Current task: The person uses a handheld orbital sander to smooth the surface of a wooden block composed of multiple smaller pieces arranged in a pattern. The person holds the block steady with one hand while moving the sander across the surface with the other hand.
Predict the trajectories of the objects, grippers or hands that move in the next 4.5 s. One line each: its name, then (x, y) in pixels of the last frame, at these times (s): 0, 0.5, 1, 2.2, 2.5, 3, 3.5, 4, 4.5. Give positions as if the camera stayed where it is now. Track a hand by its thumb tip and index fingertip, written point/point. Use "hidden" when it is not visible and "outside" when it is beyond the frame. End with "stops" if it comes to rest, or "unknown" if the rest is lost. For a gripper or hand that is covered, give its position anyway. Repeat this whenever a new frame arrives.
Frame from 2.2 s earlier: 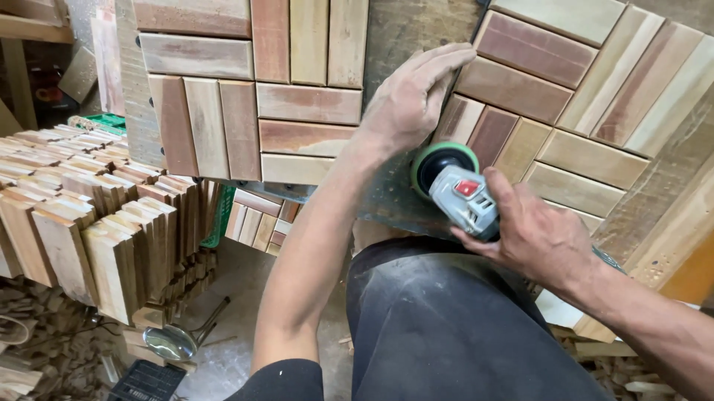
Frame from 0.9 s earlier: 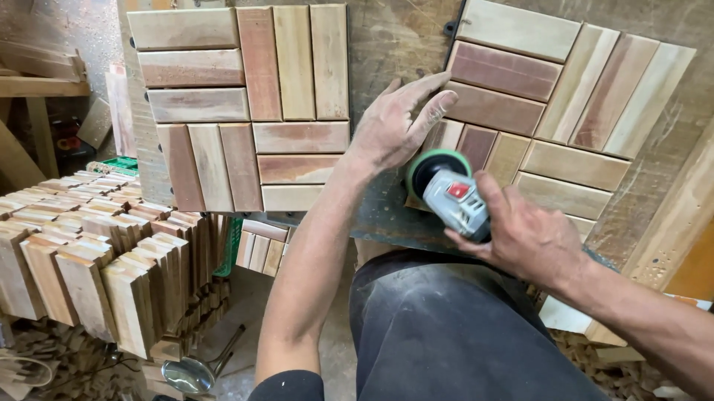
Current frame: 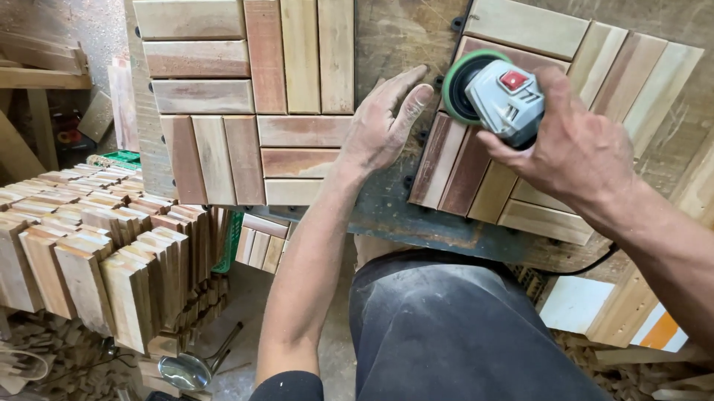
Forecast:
orbital sander with green pad: (510, 106) (495, 136) (465, 186) (451, 225) (487, 137) (484, 167) (508, 114) (486, 141) (462, 176)
left hand: (423, 93)/(427, 69) (425, 98)/(427, 73) (415, 106)/(412, 75) (415, 99)/(416, 78) (419, 106)/(419, 82) (424, 142)/(410, 84) (469, 252)/(447, 187) (475, 266)/(448, 209) (491, 265)/(484, 215)
right hand: (483, 140)/(543, 82) (475, 170)/(521, 108) (455, 222)/(483, 153) (447, 260)/(462, 189) (472, 170)/(511, 99) (472, 201)/(505, 141) (489, 150)/(535, 83) (472, 174)/(509, 109) (455, 212)/(479, 136)

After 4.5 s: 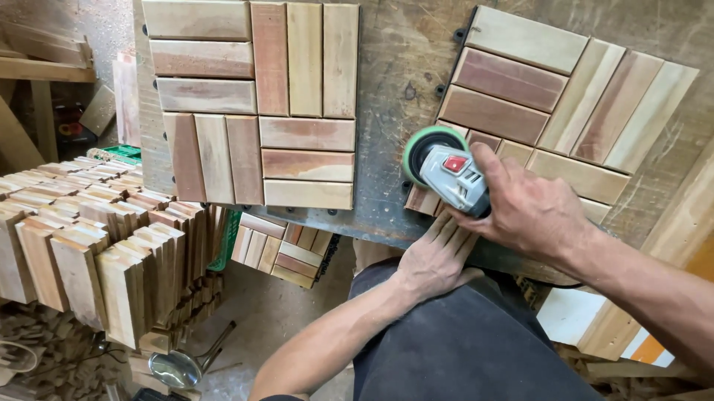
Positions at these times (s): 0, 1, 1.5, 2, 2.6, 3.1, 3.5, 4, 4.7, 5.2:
orbital sander with green pad: (459, 184) (561, 142) (598, 129) (590, 135) (525, 83) (550, 78) (625, 91) (597, 96) (532, 85) (539, 49)
patterned wooden deck tile: (535, 147) (547, 143) stops
left hand: (485, 273)/(480, 223) (482, 227)/(456, 167) (479, 214)/(445, 158) (474, 211)/(442, 159) (484, 199)/(446, 141) stops
right hand: (451, 220)/(476, 146) (528, 164)/(591, 122) (563, 143)/(635, 115) (555, 151)/(629, 116) (489, 102)/(567, 64) (511, 98)/(589, 60) (584, 99)/(658, 86) (556, 113)/(635, 87) (499, 111)/(567, 71) (503, 75)/(578, 32)

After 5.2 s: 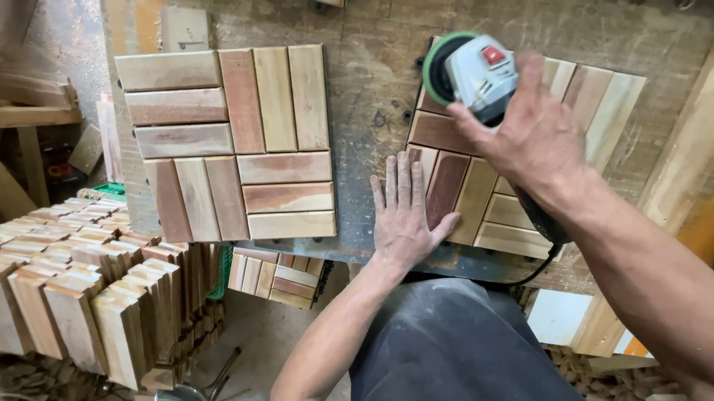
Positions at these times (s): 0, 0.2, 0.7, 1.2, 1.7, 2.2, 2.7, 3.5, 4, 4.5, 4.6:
orbital sander with green pad: (485, 79) (491, 93) (560, 110) (550, 149) (561, 154) (562, 166) (503, 123) (484, 76) (492, 81) (499, 105) (484, 131)
left hand: (461, 214)/(417, 164) (461, 213)/(417, 163) (460, 215)/(418, 164) (459, 212)/(417, 164) (458, 213)/(416, 164) (460, 214)/(417, 164) (467, 226)/(434, 176) (468, 229)/(437, 180) (468, 228)/(436, 179) (469, 228)/(434, 177) (470, 224)/(433, 171)
right hand: (455, 105)/(519, 61) (460, 117)/(523, 76) (527, 126)/(595, 97) (520, 173)/(579, 129) (531, 175)/(590, 138) (532, 189)/(592, 151) (475, 149)/(537, 103) (455, 101)/(521, 56) (463, 105)/(529, 61) (472, 131)/(533, 85) (460, 160)/(517, 109)

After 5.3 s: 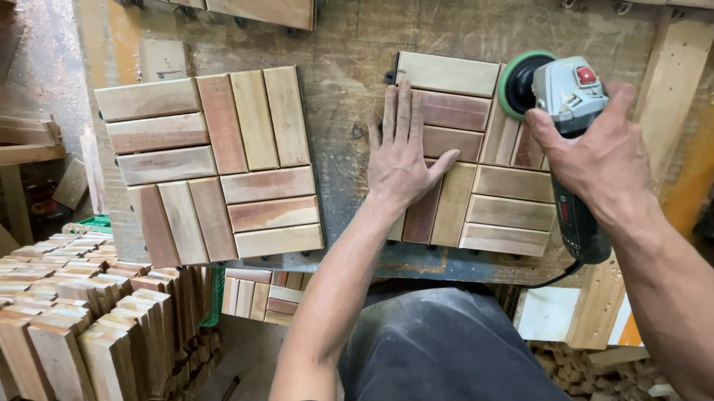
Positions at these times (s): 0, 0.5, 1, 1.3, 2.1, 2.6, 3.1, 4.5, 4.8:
orbital sander with green pad: (570, 100) (467, 68) (528, 75) (599, 85) (649, 84) (635, 104) (594, 99) (463, 13) (634, 40)
patterned wooden deck tile: (477, 164) (478, 162) (481, 161) (480, 163) (489, 155) (481, 155) (481, 152) (481, 156) (478, 159)
left hand: (460, 153)/(416, 92) (443, 182)/(406, 132) (456, 153)/(410, 98) (475, 128)/(443, 60) (486, 108)/(472, 51) (501, 82)/(502, 57) (496, 65)/(494, 52) (475, 210)/(466, 158) (476, 202)/(462, 145)
right hand: (537, 110)/(605, 93) (437, 90)/(501, 50) (495, 92)/(562, 61) (565, 92)/(629, 89) (609, 85)/(682, 88) (596, 108)/(660, 108) (559, 117)/(632, 89) (424, 22)/(490, 5) (585, 51)/(626, 93)

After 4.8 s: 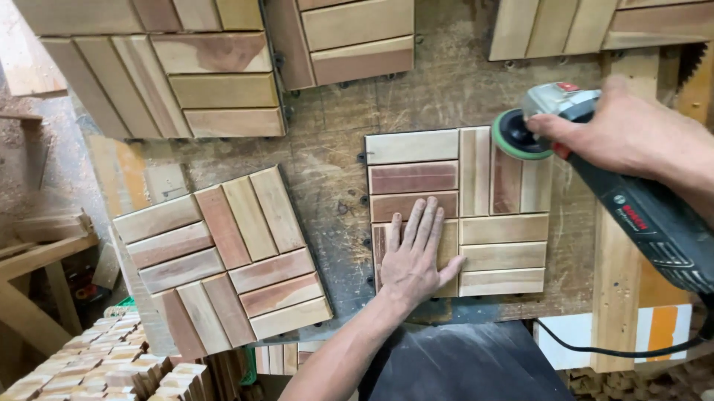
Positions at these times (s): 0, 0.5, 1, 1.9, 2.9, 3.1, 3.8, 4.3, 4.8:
orbital sander with green pad: (569, 107) (468, 112) (592, 112) (612, 206) (607, 342) (621, 328) (452, 146) (543, 125) (654, 147)
patterned wooden deck tile: (459, 217) (460, 217) (460, 219) (460, 218) (449, 259) (442, 240) (471, 223) (472, 224) (464, 223)
left hand: (466, 256)/(440, 209) (468, 252)/(441, 204) (464, 231)/(442, 184) (486, 153)/(440, 129) (454, 205)/(417, 157) (413, 172)/(373, 196) (450, 243)/(410, 208) (450, 241)/(408, 205) (460, 184)/(412, 143)
right hand: (528, 121)/(576, 151) (431, 129)/(498, 97) (550, 125)/(622, 104) (592, 202)/(612, 207) (595, 340)/(619, 330) (607, 325)/(634, 312) (421, 167)/(472, 123) (505, 136)/(584, 100) (627, 143)/(680, 147)

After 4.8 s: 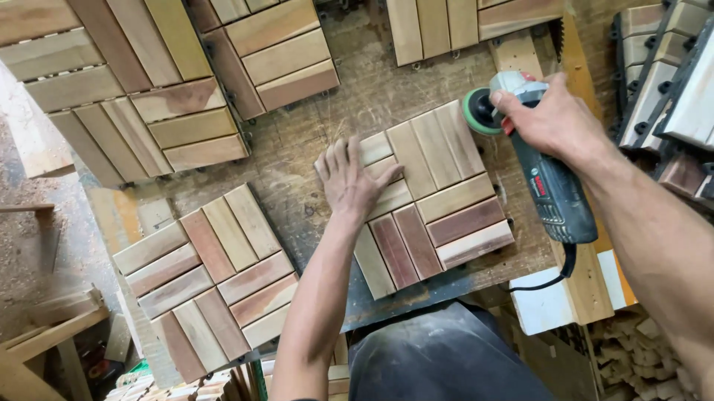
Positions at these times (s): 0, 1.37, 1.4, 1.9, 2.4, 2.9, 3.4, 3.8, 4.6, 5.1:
orbital sander with green pad: (522, 95) (517, 124) (522, 123) (535, 125) (384, 125) (487, 125) (542, 126) (426, 111) (513, 151) (576, 189)
patterned wooden deck tile: (414, 202) (426, 214) (426, 213) (404, 210) (438, 209) (434, 212) (415, 216) (411, 223) (414, 222) (411, 217)
left hand: (401, 168)/(354, 142) (435, 184)/(390, 137) (437, 179)/(394, 130) (376, 165)/(324, 164) (383, 209)/(351, 219) (393, 183)/(365, 152) (390, 174)/(356, 151) (384, 240)/(320, 223) (422, 170)/(403, 134) (388, 144)/(360, 141)
right hand: (496, 94)/(547, 92) (489, 125)/(543, 113) (494, 125)/(549, 112) (507, 122)/(552, 115) (360, 134)/(398, 106) (456, 128)/(515, 112) (517, 125)/(569, 121) (396, 118)/(446, 102) (490, 151)/(534, 148) (552, 188)/(591, 189)

